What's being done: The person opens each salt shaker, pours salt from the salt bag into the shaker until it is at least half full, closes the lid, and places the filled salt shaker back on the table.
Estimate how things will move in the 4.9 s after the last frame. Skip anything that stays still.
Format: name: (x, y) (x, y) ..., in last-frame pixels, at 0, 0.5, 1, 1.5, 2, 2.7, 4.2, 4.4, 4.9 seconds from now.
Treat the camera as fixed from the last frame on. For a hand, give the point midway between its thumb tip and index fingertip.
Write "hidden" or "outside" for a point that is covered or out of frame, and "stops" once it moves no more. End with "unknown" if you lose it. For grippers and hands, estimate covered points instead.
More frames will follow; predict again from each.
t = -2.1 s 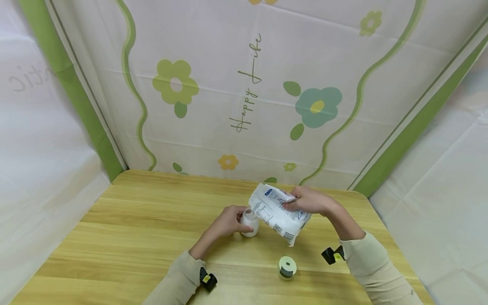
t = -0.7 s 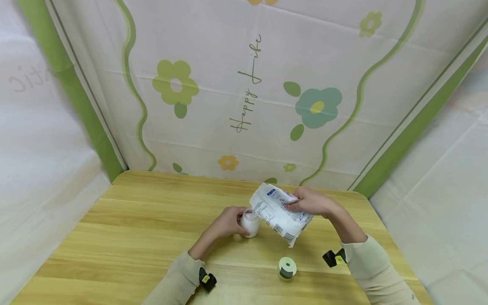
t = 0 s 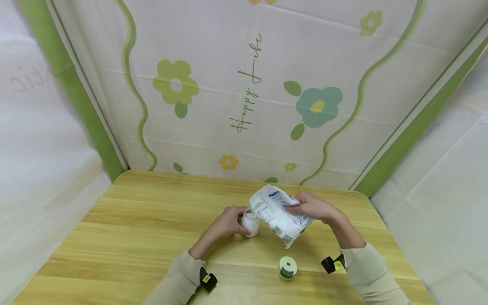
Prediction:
white plastic salt bag: (281, 214) (282, 215) (282, 215) (286, 212) (290, 213) (298, 216) (307, 226) stops
right hand: (289, 217) (290, 219) (288, 219) (290, 214) (294, 213) (304, 216) (314, 228) stops

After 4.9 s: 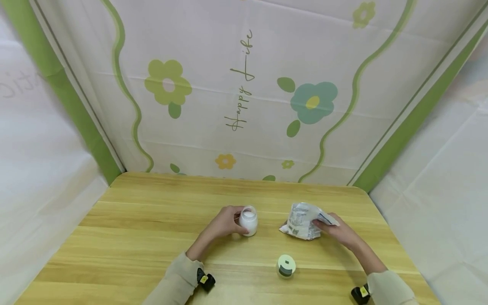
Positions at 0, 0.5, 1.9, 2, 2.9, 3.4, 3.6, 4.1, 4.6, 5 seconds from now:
pale green and gray shaker lid: (286, 266) (286, 266) (286, 266) (286, 266) (286, 266) (286, 266) (286, 266) (286, 266) (285, 265) (284, 255)
right hand: (314, 226) (311, 230) (323, 216) (326, 215) (330, 224) (299, 251) (292, 258) (284, 268) (283, 269) (281, 259)

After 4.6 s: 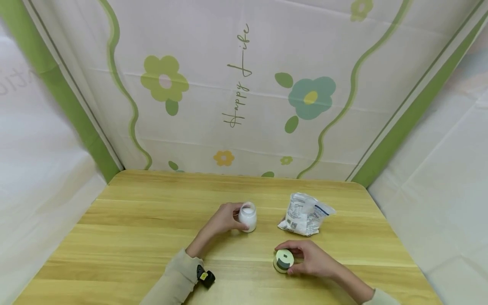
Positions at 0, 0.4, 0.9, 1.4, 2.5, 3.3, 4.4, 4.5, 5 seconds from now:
pale green and gray shaker lid: (284, 260) (282, 250) (276, 241) (271, 232) (260, 215) (254, 208) (250, 205) stops
right hand: (282, 264) (280, 254) (274, 243) (269, 234) (257, 217) (252, 209) (248, 205) stops

